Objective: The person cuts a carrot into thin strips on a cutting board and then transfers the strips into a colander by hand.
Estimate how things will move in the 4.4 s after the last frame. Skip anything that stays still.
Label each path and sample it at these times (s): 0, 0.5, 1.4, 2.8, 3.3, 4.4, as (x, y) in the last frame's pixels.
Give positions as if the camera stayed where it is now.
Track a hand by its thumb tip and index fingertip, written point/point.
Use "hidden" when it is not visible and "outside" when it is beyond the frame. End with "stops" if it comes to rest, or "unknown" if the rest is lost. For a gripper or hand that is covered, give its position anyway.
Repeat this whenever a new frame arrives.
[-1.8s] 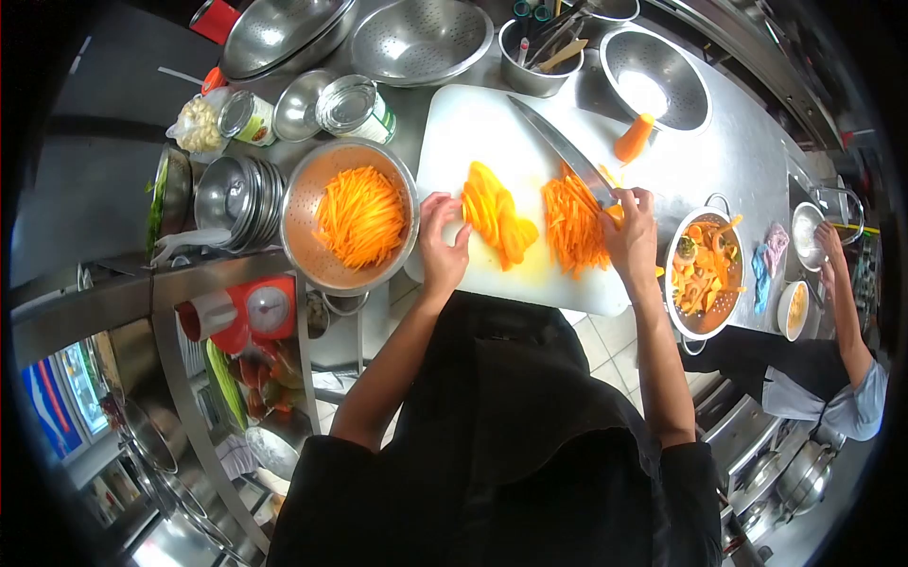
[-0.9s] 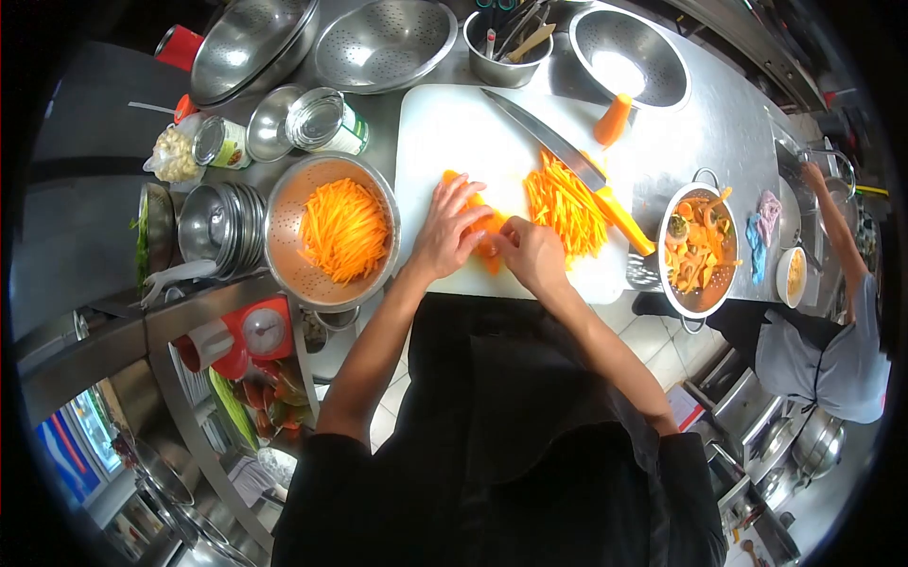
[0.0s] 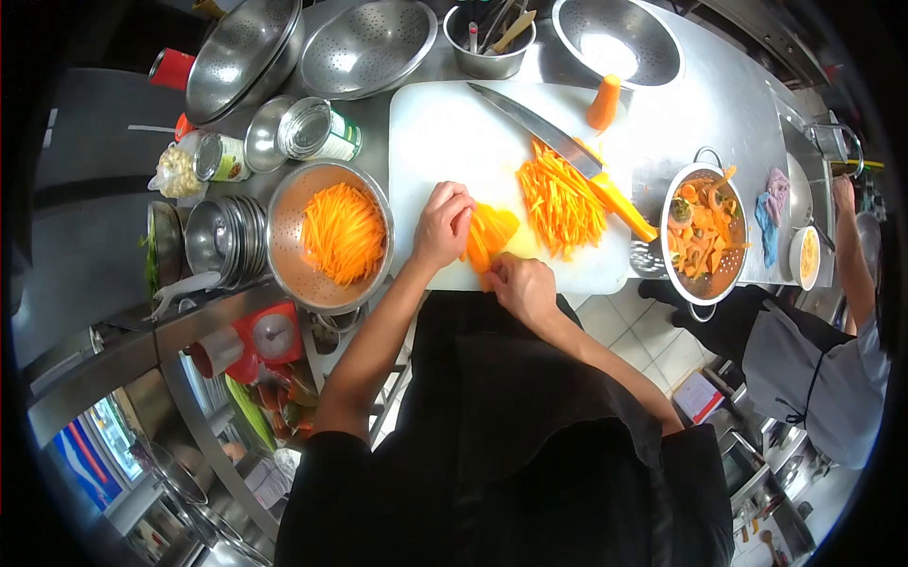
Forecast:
chef's knife with yellow handle: (572, 152) (572, 152) (572, 152) (572, 152) (573, 154) (592, 189)
left hand: (466, 205)/(471, 203) (468, 219)/(466, 215) (465, 218)/(463, 211) (488, 237)/(492, 199) (482, 262)/(495, 214) (428, 226)/(427, 218)
right hand: (486, 276)/(500, 272) (492, 278)/(504, 265) (484, 271)/(492, 271) (508, 253)/(521, 222) (603, 216)/(610, 182) (626, 270)/(621, 226)

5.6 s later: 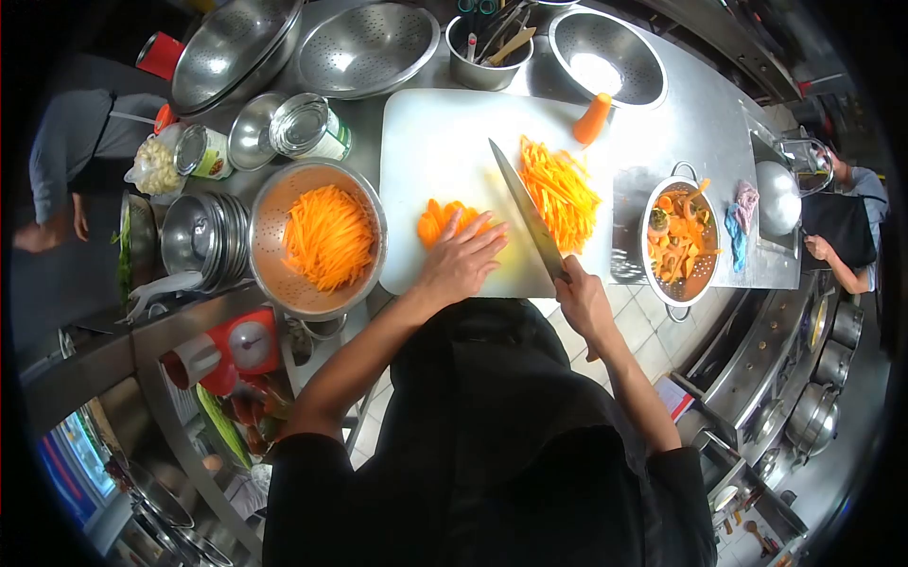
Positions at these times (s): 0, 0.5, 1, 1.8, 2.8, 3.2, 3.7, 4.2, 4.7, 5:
chef's knife with yellow handle: (543, 241) (518, 260) (528, 243) (540, 237) (525, 247) (518, 240) (506, 236) (503, 237) (500, 235) (504, 241)
stack of carrot slices: (457, 228) (460, 231) (463, 228) (484, 236) stops
left hand: (493, 261)/(508, 239) (470, 243)/(482, 234) (476, 248)/(485, 226) (498, 261)/(506, 217) (481, 251)/(500, 240) (487, 252)/(502, 239) (484, 250)/(498, 241) (481, 247)/(487, 242) (480, 245)/(488, 244) (460, 245)/(475, 237)
right hand: (558, 279)/(564, 270) (549, 305)/(547, 288) (547, 276)/(548, 258) (566, 273)/(563, 258) (561, 288)/(557, 271) (554, 278)/(551, 264) (545, 281)/(541, 267) (540, 279)/(535, 261) (530, 270)/(529, 259) (539, 285)/(536, 264)

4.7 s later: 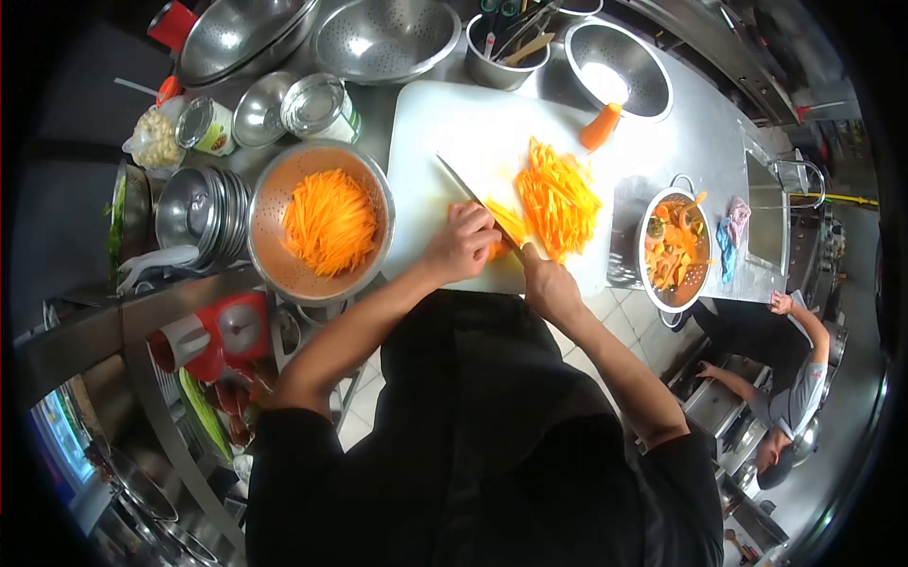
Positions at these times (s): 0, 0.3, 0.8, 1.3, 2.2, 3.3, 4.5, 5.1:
chef's knife with yellow handle: (504, 231) (508, 237) (505, 243) (496, 235) (489, 229) (487, 243) (477, 238) (474, 242)
left hand: (485, 240)/(494, 238) (466, 238)/(481, 231) (462, 243)/(483, 231) (462, 241)/(479, 227) (465, 236)/(476, 225) (453, 246)/(464, 236) (449, 242)/(458, 231) (446, 242)/(452, 234)
right hand: (531, 268)/(531, 257) (540, 282)/(539, 262) (531, 285)/(527, 262) (528, 281)/(525, 256) (522, 277)/(519, 251) (521, 283)/(518, 267) (512, 281)/(507, 263) (509, 280)/(506, 267)

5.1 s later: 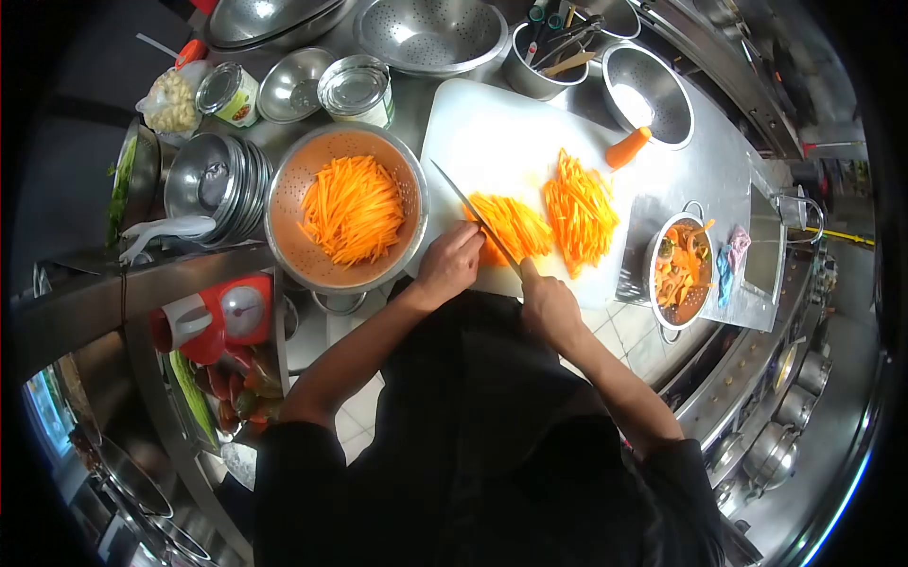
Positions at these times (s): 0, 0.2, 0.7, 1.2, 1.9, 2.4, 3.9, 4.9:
chef's knife with yellow handle: (499, 245) (496, 241) (499, 247) (488, 236) (483, 239) (484, 245) (472, 235) (466, 236)
left hand: (472, 242)/(480, 235) (474, 244)/(481, 236) (461, 255)/(474, 245) (461, 253)/(475, 241) (465, 251)/(474, 244) (452, 260)/(473, 248) (451, 252)/(465, 247) (461, 245)/(468, 242)
right hand: (530, 285)/(528, 272) (527, 279)/(525, 267) (528, 287)/(527, 272) (513, 274)/(515, 259) (507, 287)/(507, 265) (507, 285)/(507, 271) (498, 285)/(498, 266) (493, 287)/(495, 265)

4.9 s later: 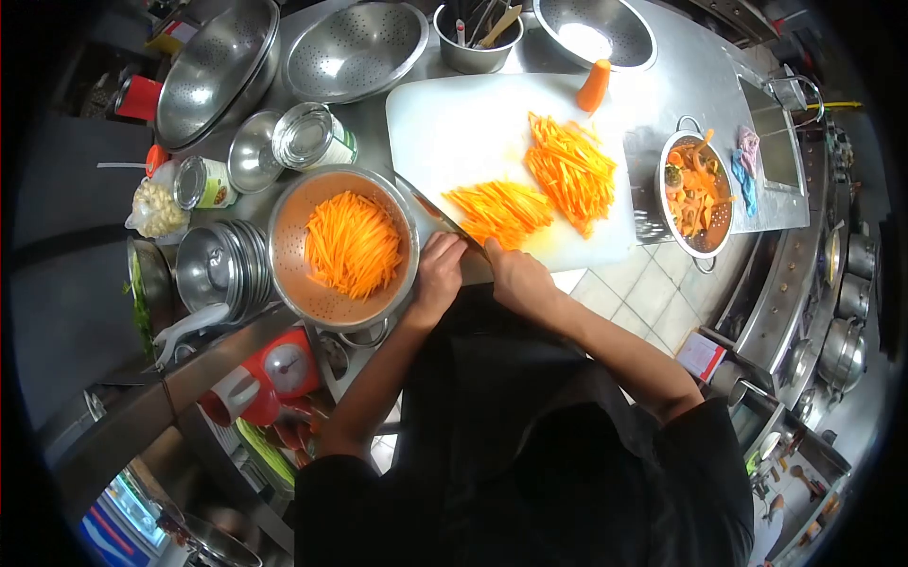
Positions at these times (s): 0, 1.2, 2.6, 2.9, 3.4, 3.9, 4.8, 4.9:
chef's knife with yellow handle: (463, 234) (627, 196) (574, 250) (554, 235) (547, 244) (550, 247) (531, 187) (566, 171)
stack of carrot slices: (499, 211) (584, 186) hidden hidden hidden hidden hidden hidden
peeled carrot chunk: (593, 86) (593, 86) (555, 81) (470, 194) (459, 199) (462, 198) (450, 199) (454, 202)
left hand: (459, 245)/(465, 240) (595, 204)/(563, 142) (555, 82)/(545, 36) (473, 195)/(472, 163) (461, 192)/(451, 186) (463, 189)/(460, 182) (445, 178)/(436, 159) (463, 173)/(459, 149)
right hand: (506, 274)/(501, 252) (648, 239)/(636, 226) (619, 294)/(618, 276) (587, 271)/(586, 253) (597, 282)/(590, 266) (607, 296)/(599, 274) (557, 218)/(561, 210) (587, 210)/(591, 202)

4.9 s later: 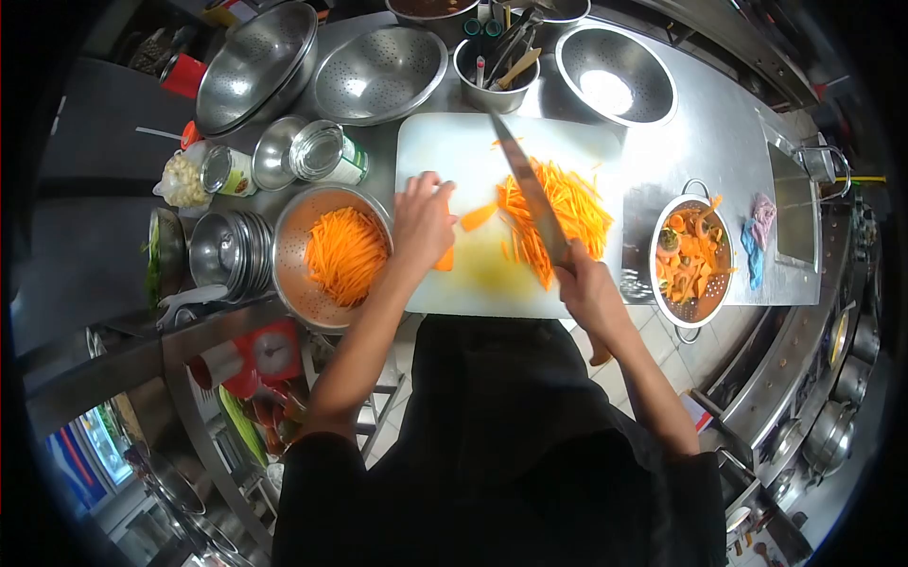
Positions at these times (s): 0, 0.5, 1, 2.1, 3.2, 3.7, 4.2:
chef's knife with yellow handle: (548, 224) (533, 278) (530, 276) (519, 277) (531, 248) (576, 252) (589, 273)
small carrot slice: (478, 217) (498, 280) (511, 271) (509, 275) (524, 258) (574, 236) hidden
left hand: (453, 211)/(452, 187) (489, 278)/(495, 273) (492, 274)/(501, 264) (492, 269)/(496, 267) (511, 256)/(513, 253) (562, 276)/(569, 261) (584, 251)/(593, 230)
right hand: (561, 265)/(568, 257) (552, 315)/(559, 305) (558, 316)/(559, 301) (540, 312)/(540, 297) (546, 283)/(555, 269) (599, 298)/(607, 281) (612, 315)/(619, 298)

